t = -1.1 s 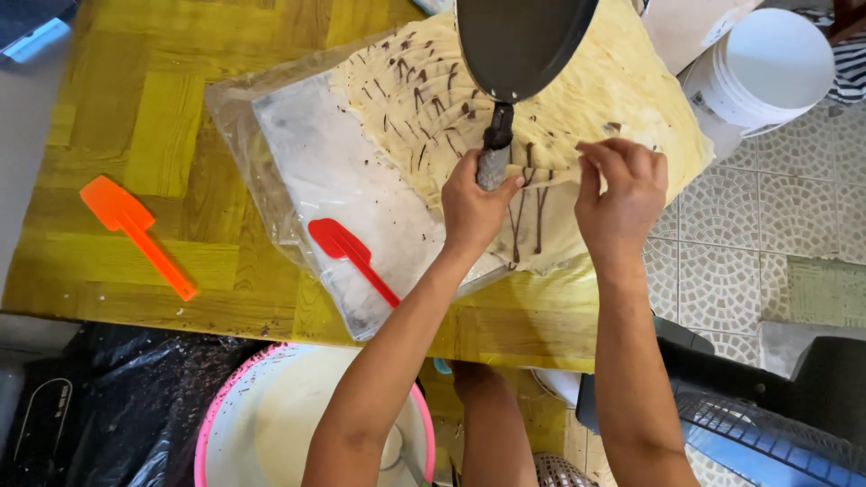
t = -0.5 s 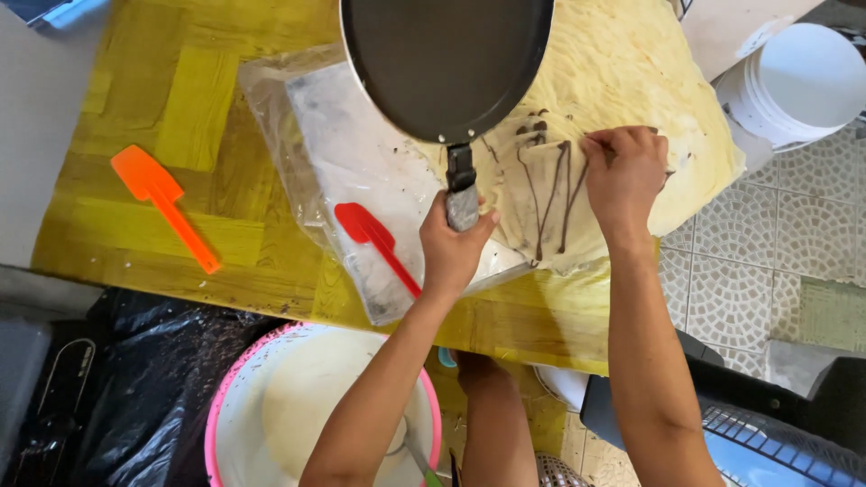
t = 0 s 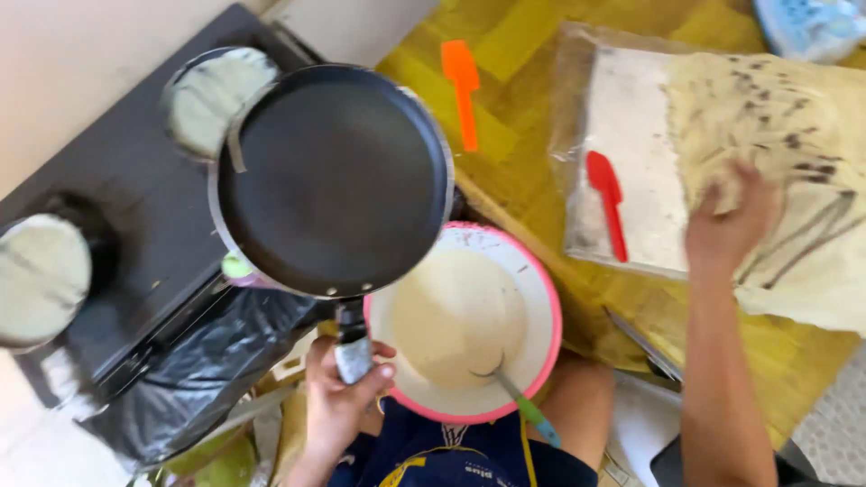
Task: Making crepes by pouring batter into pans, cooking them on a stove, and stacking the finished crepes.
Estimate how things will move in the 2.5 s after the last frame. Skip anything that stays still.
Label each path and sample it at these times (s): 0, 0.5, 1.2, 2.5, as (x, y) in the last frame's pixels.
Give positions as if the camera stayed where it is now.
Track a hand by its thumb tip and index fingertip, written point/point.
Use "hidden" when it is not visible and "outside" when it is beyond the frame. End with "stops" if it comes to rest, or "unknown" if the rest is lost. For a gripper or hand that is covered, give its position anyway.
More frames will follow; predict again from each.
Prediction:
black frying pan with wrapped handle: (333, 183) (120, 368) (455, 360) (371, 335)
purple squeeze bottle with green cap: (246, 272) (213, 290) (491, 428) (251, 289)
left hand: (393, 369)/(384, 356) outside (406, 440)/(410, 453) (335, 427)/(318, 454)
right hand: (703, 192)/(716, 175) (243, 293)/(271, 248) (505, 426)/(527, 379) (537, 400)/(537, 404)

